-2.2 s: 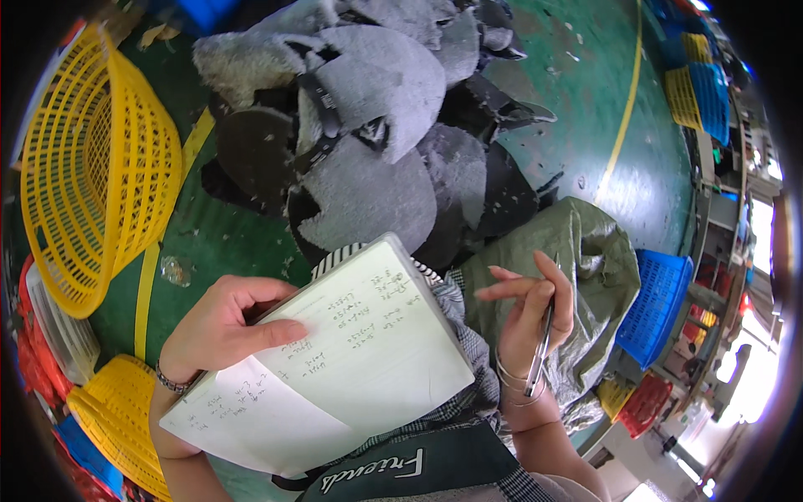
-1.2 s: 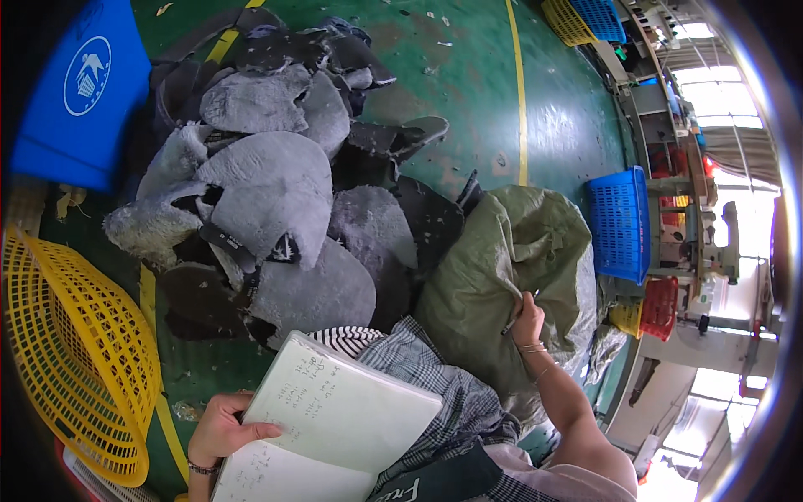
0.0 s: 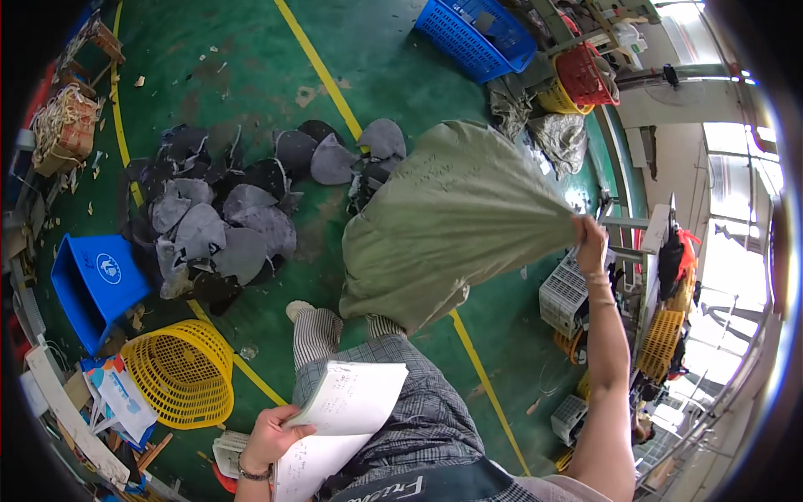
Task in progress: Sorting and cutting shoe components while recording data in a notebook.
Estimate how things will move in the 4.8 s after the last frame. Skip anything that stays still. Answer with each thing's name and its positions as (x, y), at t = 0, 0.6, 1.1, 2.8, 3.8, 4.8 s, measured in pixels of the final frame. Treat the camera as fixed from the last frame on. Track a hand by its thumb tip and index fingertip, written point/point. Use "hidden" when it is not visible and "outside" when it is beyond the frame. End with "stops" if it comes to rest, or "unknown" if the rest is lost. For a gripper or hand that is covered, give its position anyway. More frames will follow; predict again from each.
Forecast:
open notebook: (336, 424) (390, 425) (415, 407) (436, 413) (529, 354) (500, 383)
ballpoint pen: hidden (450, 226) hidden hidden hidden (512, 309)
green woven sack: (445, 220) (442, 225) (504, 228) (481, 229) (555, 226) (523, 242)
left hand: (314, 429)/(311, 421) (405, 412)/(396, 409) (438, 382)/(429, 377) (469, 393)/(462, 392) (569, 331)/(563, 329) (521, 363)/(518, 356)
right hand: (575, 219)/(582, 234) (441, 228)/(444, 209) (621, 240)/(622, 233) (512, 247)/(508, 249) (556, 301)/(555, 307) (508, 306)/(511, 308)

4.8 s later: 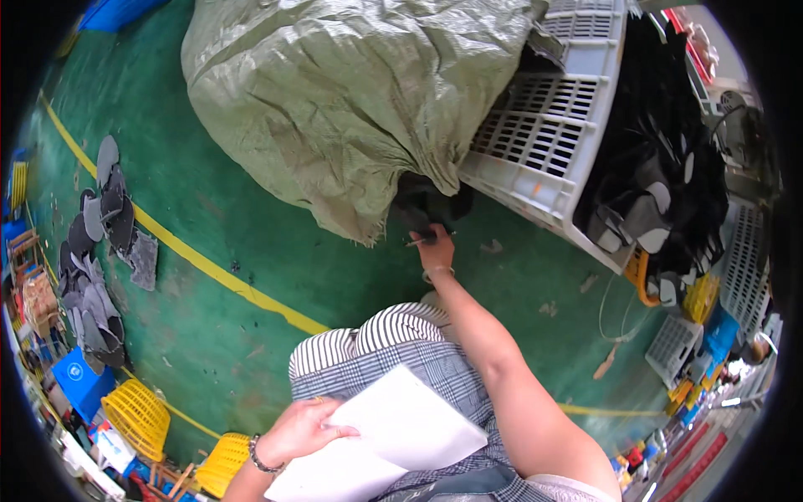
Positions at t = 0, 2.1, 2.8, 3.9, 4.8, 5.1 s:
open notebook: (383, 439) (387, 400) (387, 400) (387, 400) (375, 397) (367, 376)
ballpoint pen: (429, 240) (403, 124) (468, 181) (390, 256) (445, 364) (445, 324)
green woven sack: (358, 94) (335, 33) (345, 93) (340, 212) stops
dark grey fur shoe lining with label: hidden hidden (441, 193) (356, 296) (353, 275) (350, 277)
left hand: (349, 435)/(347, 411) (174, 86)/(162, 87) (334, 185)/(319, 151) (341, 309)/(344, 271) (332, 287)/(335, 254) (333, 294)/(338, 263)
right hand: (410, 239)/(428, 236) (394, 132)/(398, 95) (452, 153)/(465, 124) (367, 271)/(369, 252) (409, 354)/(413, 342) (412, 312)/(417, 304)

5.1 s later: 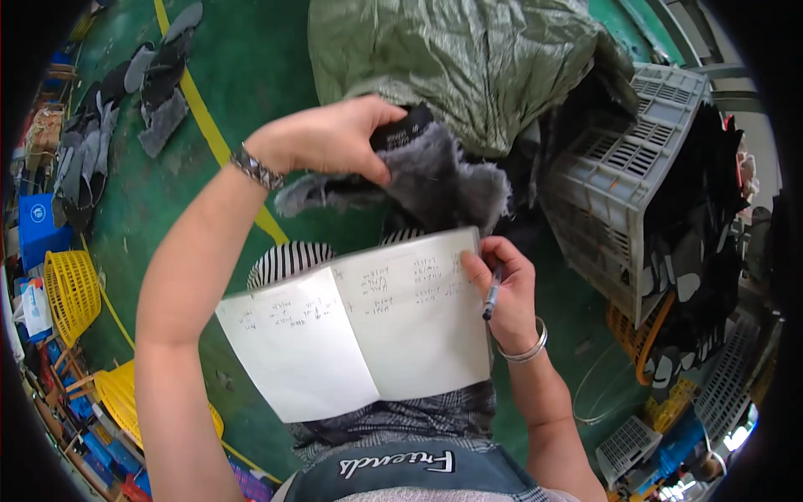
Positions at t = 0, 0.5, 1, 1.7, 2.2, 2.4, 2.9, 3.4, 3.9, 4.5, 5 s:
ballpoint pen: (493, 289) (513, 303) (462, 372) (449, 365) (431, 365) (427, 366) (420, 367) (436, 365) stops
dark grey fur shoe lining with label: (420, 176) (430, 179) (443, 173) (433, 188) (430, 189) stops
left hand: (390, 184)/(413, 156) (385, 186)/(419, 152) (437, 145)/(433, 144) (436, 152)/(434, 139) (430, 149)/(432, 142) (428, 153)/(429, 147) stops
right hand: (463, 258)/(468, 254) (500, 254)/(514, 230) (427, 346)/(421, 345) (405, 329)/(412, 334) (384, 333)/(390, 333) (381, 334)/(386, 332) (378, 329)/(382, 332) (392, 324)/(398, 335) (396, 323)/(404, 336) stops

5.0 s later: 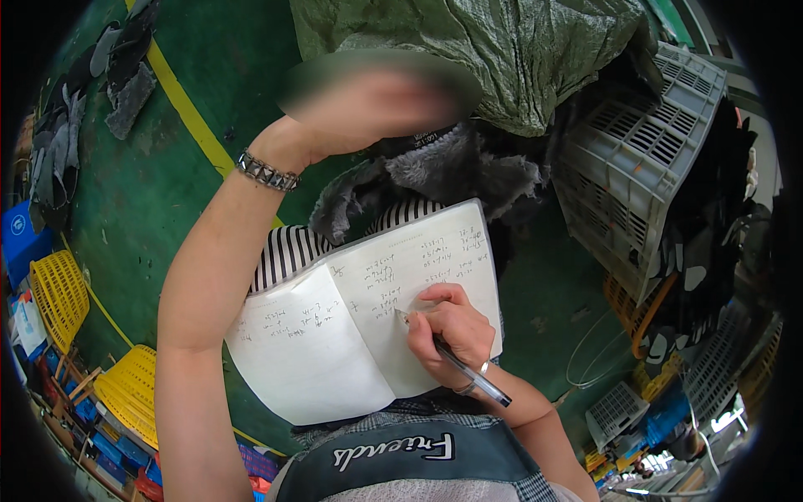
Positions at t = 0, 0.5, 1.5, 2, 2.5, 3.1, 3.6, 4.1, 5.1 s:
ballpoint pen: (458, 361) (466, 360) (490, 345) (493, 344) (496, 344) (499, 343) (522, 330) (513, 341) (512, 337)
right hand: (411, 314)/(423, 330) (419, 310)/(430, 328) (450, 299)/(462, 319) (454, 296)/(465, 314) (458, 295)/(467, 312) (465, 292)/(470, 309) (504, 286)/(498, 300) (480, 296)/(487, 314) (483, 293)/(489, 313)

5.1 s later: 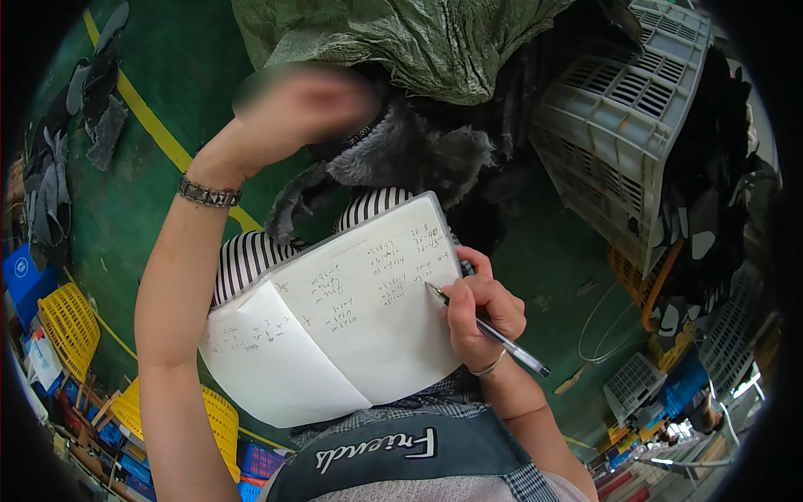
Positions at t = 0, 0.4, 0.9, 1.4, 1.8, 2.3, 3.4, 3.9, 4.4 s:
open notebook: (324, 324) (324, 324) (324, 324) (334, 326) (335, 325) (334, 326) outside outside outside
ballpoint pen: (489, 330) (495, 328) (515, 318) (504, 318) (503, 318) (502, 318) outside outside outside
right hand: (452, 285)/(462, 305) (460, 283)/(461, 298) (475, 278)/(482, 290) (462, 270)/(472, 291) (461, 267)/(472, 292) (463, 268)/(470, 291) outside outside outside

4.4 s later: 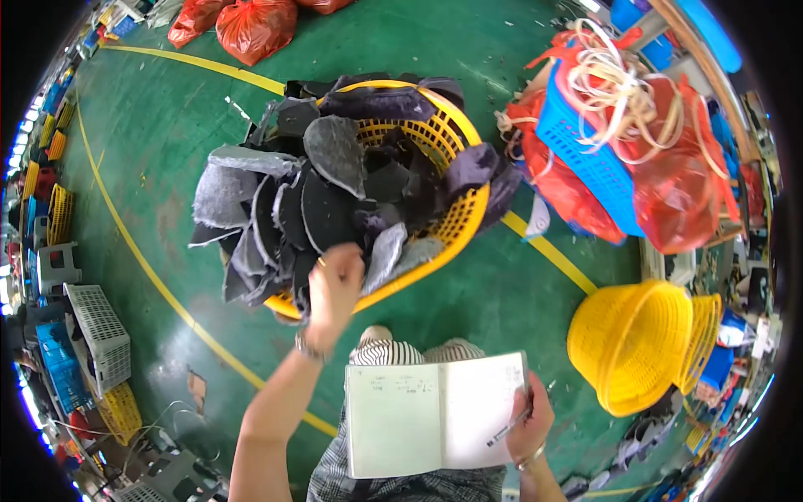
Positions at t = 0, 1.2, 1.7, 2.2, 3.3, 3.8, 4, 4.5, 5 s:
open notebook: (439, 414) (428, 362) stops
ballpoint pen: (527, 404) (466, 240) (397, 229) (509, 218) (440, 240) (415, 255) (414, 258) (419, 267) (388, 221)
grey fur shoe lining with black band: hidden (370, 203) (377, 210) (445, 227) (389, 248) (378, 265) (376, 266) (393, 282) (400, 275)
light grey fur shoe lining: (253, 159) (253, 159) (253, 159) (253, 159) (253, 159) (253, 159) (253, 159) (334, 158) (355, 201)
dark oval shoe piece: (335, 153) (387, 141) (412, 148) hidden hidden hidden hidden hidden hidden
left hand: (358, 263)/(354, 253) (344, 218)/(324, 192) (363, 208)/(360, 204) (374, 223)/(360, 223) (371, 263)/(359, 239) (373, 282)/(370, 251) (371, 280)/(371, 249) (334, 206)/(330, 201) (347, 246)/(334, 220)
right hand: (519, 395)/(531, 375) (432, 230)/(434, 211) (375, 246)/(390, 187) (469, 222)/(467, 216) (418, 217)/(431, 198) (387, 249)/(394, 227) (389, 258)/(396, 228) (407, 262)/(412, 243) (370, 213)/(382, 169)

